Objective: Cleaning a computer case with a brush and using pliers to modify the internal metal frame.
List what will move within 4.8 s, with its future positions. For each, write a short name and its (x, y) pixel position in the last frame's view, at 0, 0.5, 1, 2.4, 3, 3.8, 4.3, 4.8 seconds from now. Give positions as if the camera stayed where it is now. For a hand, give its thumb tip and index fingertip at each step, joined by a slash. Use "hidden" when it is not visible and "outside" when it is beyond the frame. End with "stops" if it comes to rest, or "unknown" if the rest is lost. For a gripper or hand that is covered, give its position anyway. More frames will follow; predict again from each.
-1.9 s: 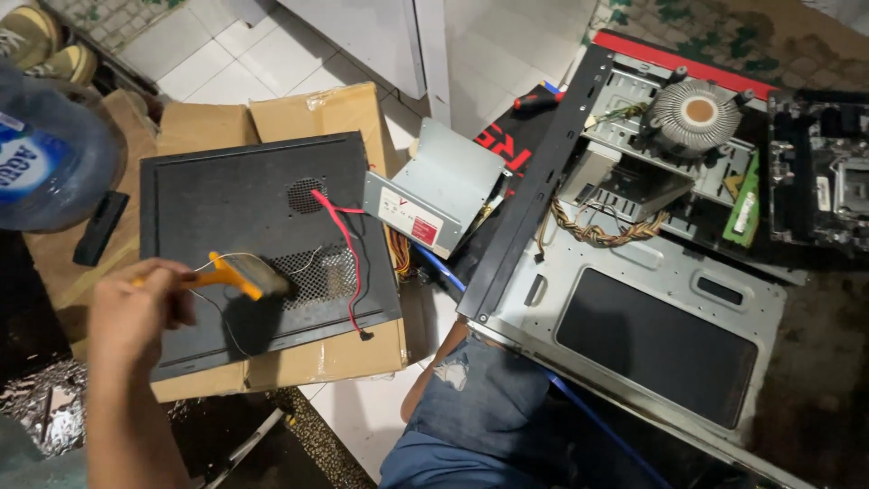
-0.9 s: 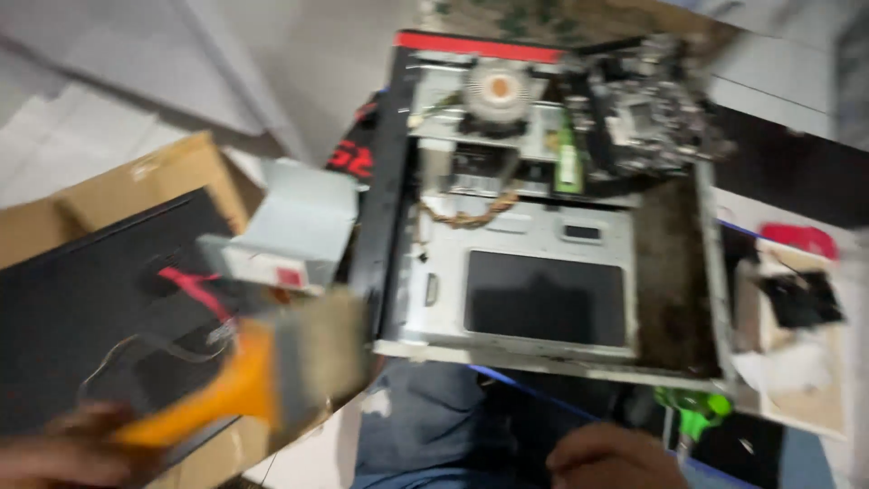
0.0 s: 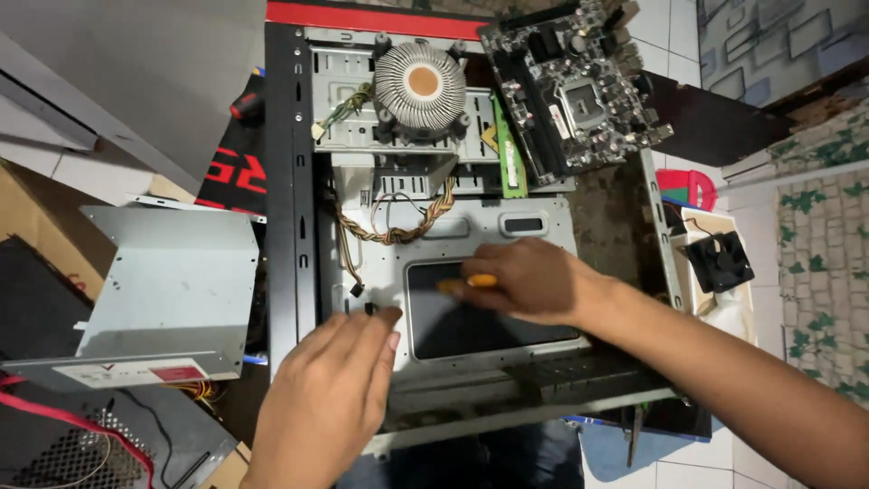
paintbrush with orange handle: (471, 283) (475, 299) (521, 341) (565, 273) (550, 321) (477, 311) (435, 379) (457, 312)
left hand: (391, 342)/(397, 318) (396, 343)/(398, 319) (397, 346)/(400, 323) (395, 352)/(398, 327) (395, 357)/(399, 330) (392, 358)/(392, 337) stops
right hand: (457, 293)/(474, 287) (477, 310)/(469, 306) (528, 352)/(509, 340) (576, 287)/(563, 280) (539, 325)/(541, 336) (462, 324)/(413, 283) (442, 388)/(438, 410) (479, 333)/(415, 303)

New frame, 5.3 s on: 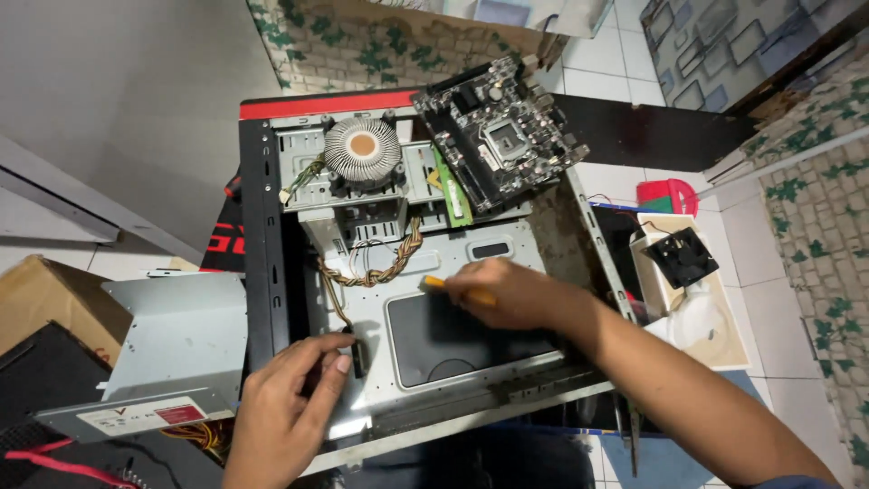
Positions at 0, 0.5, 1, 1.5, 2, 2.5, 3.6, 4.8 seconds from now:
paintbrush with orange handle: (459, 289) (453, 327) (505, 316) (506, 307) (510, 343) (511, 343) (507, 345) (834, 425)
left hand: (342, 361)/(352, 342) (344, 359)/(352, 345) (343, 359)/(352, 349) (348, 364)/(307, 401) (345, 375)/(313, 407) (347, 382)/(328, 416) (364, 367)/(344, 381) (571, 417)/(569, 388)
right hand: (465, 302)/(454, 305) (459, 348)/(465, 352) (523, 328)/(524, 331) (513, 334)/(501, 330) (513, 363)/(512, 369) (515, 361)/(516, 373) (516, 357)/(508, 370) outside

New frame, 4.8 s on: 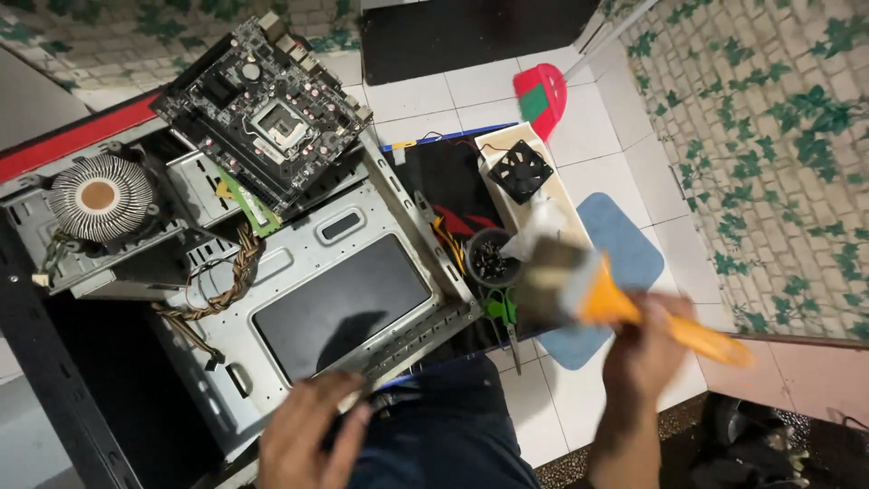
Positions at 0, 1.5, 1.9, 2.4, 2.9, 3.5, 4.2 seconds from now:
paintbrush with orange handle: (618, 304) (566, 260) (443, 212) (431, 210) (461, 211) stops
left hand: (365, 407)/(361, 382) (279, 402)/(284, 385) (289, 394)/(281, 381) (295, 393)/(286, 374) (298, 391)/(296, 375) (345, 424)/(336, 394) (341, 423)/(334, 401)
right hand: (649, 308)/(645, 306) (640, 293)/(637, 280) (469, 240)/(462, 239) (470, 268)/(444, 240) (486, 258)/(474, 237) (442, 232)/(460, 246) (442, 219)/(449, 232)

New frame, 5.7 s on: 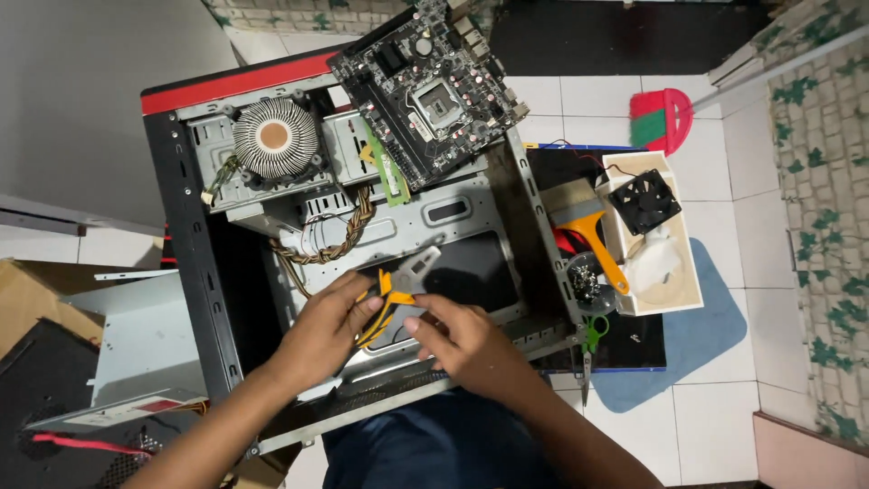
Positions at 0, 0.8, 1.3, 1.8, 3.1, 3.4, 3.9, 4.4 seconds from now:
pliers with yellow and black handles: (390, 295) (378, 277) (388, 282) (369, 301) (389, 275) (389, 273) (393, 275) (384, 274)
left hand: (378, 298)/(382, 304) (386, 299)/(365, 286) (402, 315)/(369, 300) (341, 246)/(373, 318) (405, 299)/(373, 297) (393, 296)/(373, 296) (404, 282)/(383, 293) (396, 279)/(362, 294)
right hand: (409, 323)/(404, 306) (493, 289)/(486, 275) (489, 285)/(485, 278) (489, 294)/(484, 283) (484, 308)/(483, 284) (485, 309)/(479, 287) stops

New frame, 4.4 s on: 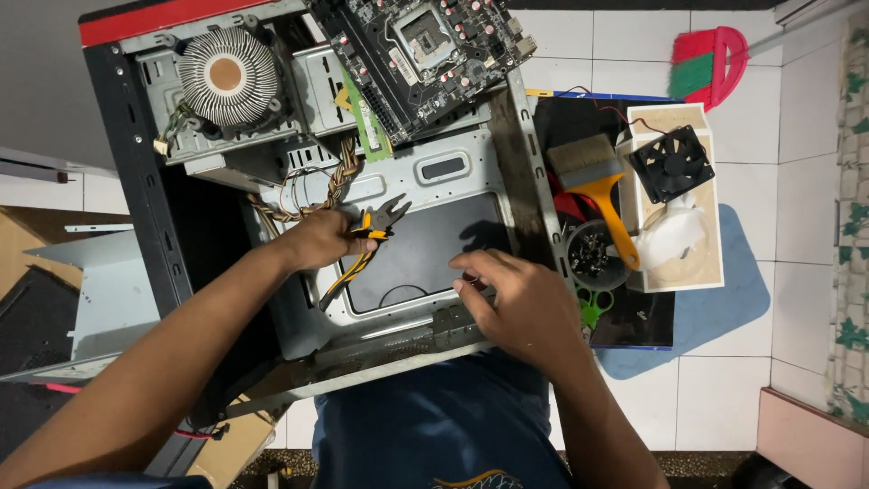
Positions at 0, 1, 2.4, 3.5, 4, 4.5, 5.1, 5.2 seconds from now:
pliers with yellow and black handles: (365, 236) (381, 245) (404, 253) (365, 221) stops
left hand: (377, 244)/(342, 256) (394, 262)/(365, 245) (419, 269)/(408, 280) (369, 255)/(348, 215) (366, 236)/(341, 202) (373, 238)/(342, 214) (372, 242)/(342, 212) (369, 237)/(341, 203)
right hand: (461, 285)/(454, 263) (455, 299)/(451, 266) (445, 317)/(449, 248) (444, 320)/(448, 256) (444, 322)/(450, 258) (449, 335)/(451, 256) (445, 340)/(450, 245) (445, 340)/(450, 247)

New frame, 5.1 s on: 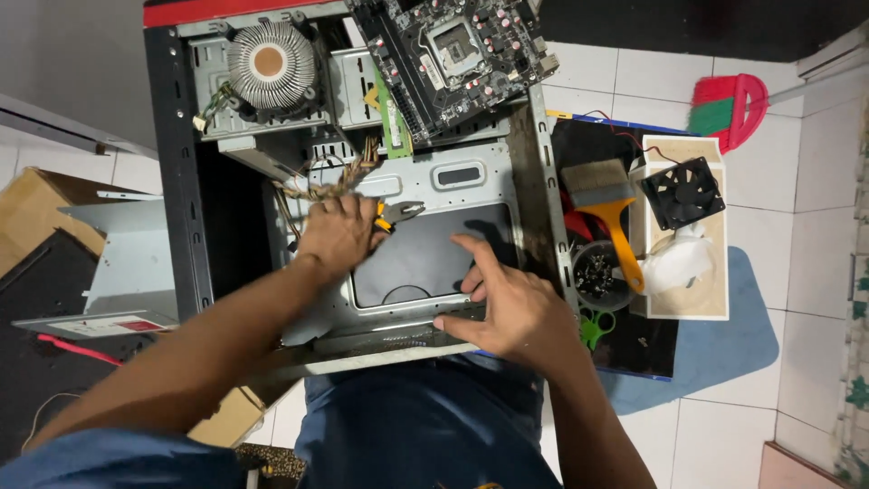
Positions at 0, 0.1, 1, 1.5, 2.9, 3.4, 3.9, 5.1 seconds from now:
pliers with yellow and black handles: (379, 217) (378, 214) (380, 211) (392, 231) (379, 212) (386, 227) (386, 222) (372, 238)
left hand: (382, 238)/(357, 206) (380, 232)/(357, 197) (386, 233)/(361, 200) (411, 251)/(371, 239) (364, 217)/(361, 203) (368, 241)/(364, 232) (368, 241)/(366, 222) (387, 269)/(364, 256)
right hand: (444, 329)/(458, 239) (443, 329)/(457, 242) (449, 314)/(460, 244) (445, 328)/(461, 239) (445, 328)/(453, 242) (445, 338)/(452, 241) (443, 340)/(450, 242) (450, 295)/(453, 261)

